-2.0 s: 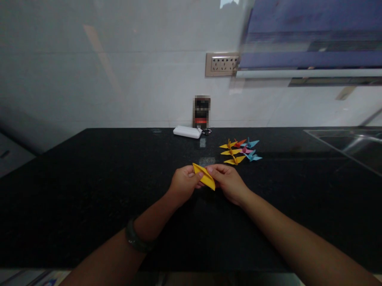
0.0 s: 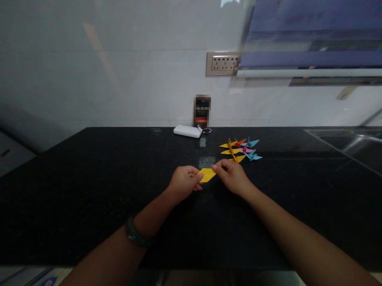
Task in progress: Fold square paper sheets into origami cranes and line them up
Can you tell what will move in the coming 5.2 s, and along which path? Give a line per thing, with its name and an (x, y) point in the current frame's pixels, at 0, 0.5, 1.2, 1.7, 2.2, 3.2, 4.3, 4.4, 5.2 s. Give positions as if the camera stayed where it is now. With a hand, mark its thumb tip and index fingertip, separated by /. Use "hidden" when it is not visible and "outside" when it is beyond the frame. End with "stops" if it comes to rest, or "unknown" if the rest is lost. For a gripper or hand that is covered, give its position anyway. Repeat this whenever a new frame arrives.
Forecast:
partly folded yellow origami paper: (207, 175) (207, 168) (204, 169) (204, 171) (204, 170) (206, 171) (209, 173) (206, 173) (201, 167)
left hand: (203, 175)/(203, 177) (205, 173)/(204, 175) (210, 176)/(206, 181) (210, 179)/(205, 184) (208, 178)/(205, 182) (209, 180)/(207, 183) (209, 175)/(209, 183) (208, 174)/(208, 182) (199, 161)/(205, 168)
right hand: (213, 166)/(216, 174) (202, 174)/(206, 174) (209, 167)/(213, 173) (208, 167)/(213, 176) (207, 171)/(212, 178) (217, 159)/(216, 164) (214, 160)/(210, 174) (211, 164)/(210, 173) (210, 175)/(202, 174)

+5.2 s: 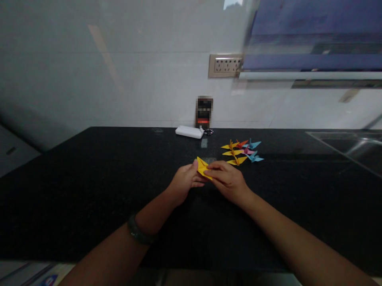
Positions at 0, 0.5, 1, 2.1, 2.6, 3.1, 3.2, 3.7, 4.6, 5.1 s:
left hand: (200, 162)/(207, 169) (207, 172)/(211, 175) (207, 177)/(212, 171) (205, 178)/(210, 176) (206, 178)/(210, 172) (209, 177)/(211, 171) (210, 177)/(212, 171) (208, 173)/(211, 171) (211, 175)/(214, 171) (206, 172)/(210, 167)
right hand: (212, 176)/(203, 175) (209, 173)/(207, 168) (210, 171)/(209, 168) (216, 170)/(211, 167) (213, 170)/(211, 170) (210, 172)/(210, 175) (210, 171)/(210, 175) (210, 174)/(207, 175) (208, 176)/(201, 171) (209, 177)/(199, 170)

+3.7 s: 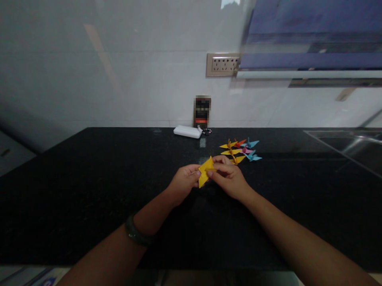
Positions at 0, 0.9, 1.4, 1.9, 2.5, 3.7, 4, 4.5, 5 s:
left hand: (206, 172)/(210, 170) (209, 174)/(212, 170) (204, 171)/(208, 167) (201, 164)/(207, 168) (201, 166)/(204, 168) (207, 172)/(207, 171) (208, 174)/(209, 172) (204, 169)/(204, 170) (207, 174)/(205, 175)
right hand: (208, 174)/(205, 174) (207, 175)/(199, 170) (207, 176)/(197, 169) (207, 177)/(198, 172) (201, 185)/(199, 168) (208, 169)/(209, 170) (208, 168)/(211, 171) (207, 168)/(206, 172) (206, 169)/(208, 174)

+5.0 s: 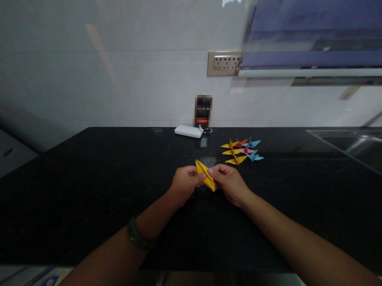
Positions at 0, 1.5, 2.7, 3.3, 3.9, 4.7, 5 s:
partly folded yellow origami paper: (206, 176) (205, 173) (207, 179) (205, 179) (205, 181) (203, 168) (209, 169)
left hand: (209, 175)/(207, 175) (205, 171)/(205, 170) (211, 175)/(208, 176) (203, 163)/(204, 177) (207, 170)/(204, 174) (199, 164)/(197, 166) (207, 172)/(206, 174)
right hand: (208, 169)/(210, 175) (210, 166)/(205, 171) (209, 174)/(212, 179) (208, 175)/(211, 181) (205, 176)/(212, 184) (206, 177)/(207, 173) (209, 171)/(211, 169)

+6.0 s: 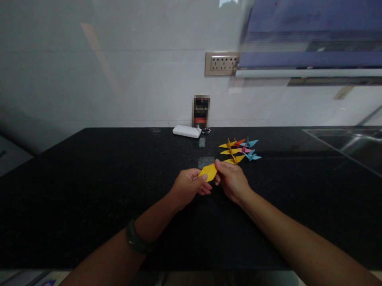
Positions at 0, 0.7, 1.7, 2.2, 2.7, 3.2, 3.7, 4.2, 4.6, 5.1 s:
partly folded yellow origami paper: (208, 172) (199, 173) (202, 169) (203, 170) (202, 170) (202, 170) (201, 170) (204, 173) (200, 179) (200, 179)
left hand: (209, 176)/(210, 181) (197, 161)/(194, 166) (204, 172)/(206, 173) (204, 172)/(205, 175) (204, 173)/(205, 175) (204, 173)/(205, 175) (206, 173)/(205, 175) (204, 172)/(206, 177) (207, 173)/(204, 176) (204, 168)/(203, 175)
right hand: (215, 160)/(216, 173) (203, 180)/(209, 184) (207, 171)/(210, 170) (206, 172)/(210, 173) (207, 172)/(209, 175) (209, 172)/(208, 176) (205, 171)/(206, 170) (207, 173)/(208, 177) (204, 176)/(205, 182) (205, 177)/(205, 183)

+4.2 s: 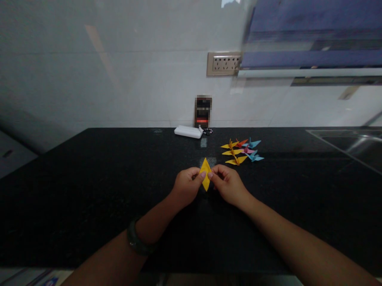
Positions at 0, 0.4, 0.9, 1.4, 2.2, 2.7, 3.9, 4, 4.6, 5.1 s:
right hand: (209, 174)/(209, 178) (206, 177)/(207, 183) (207, 177)/(207, 184) (208, 175)/(208, 178) (208, 174)/(206, 179) (209, 176)/(204, 177) (205, 179)/(206, 186) (205, 180)/(207, 188) (206, 173)/(208, 174) (208, 173)/(209, 176)

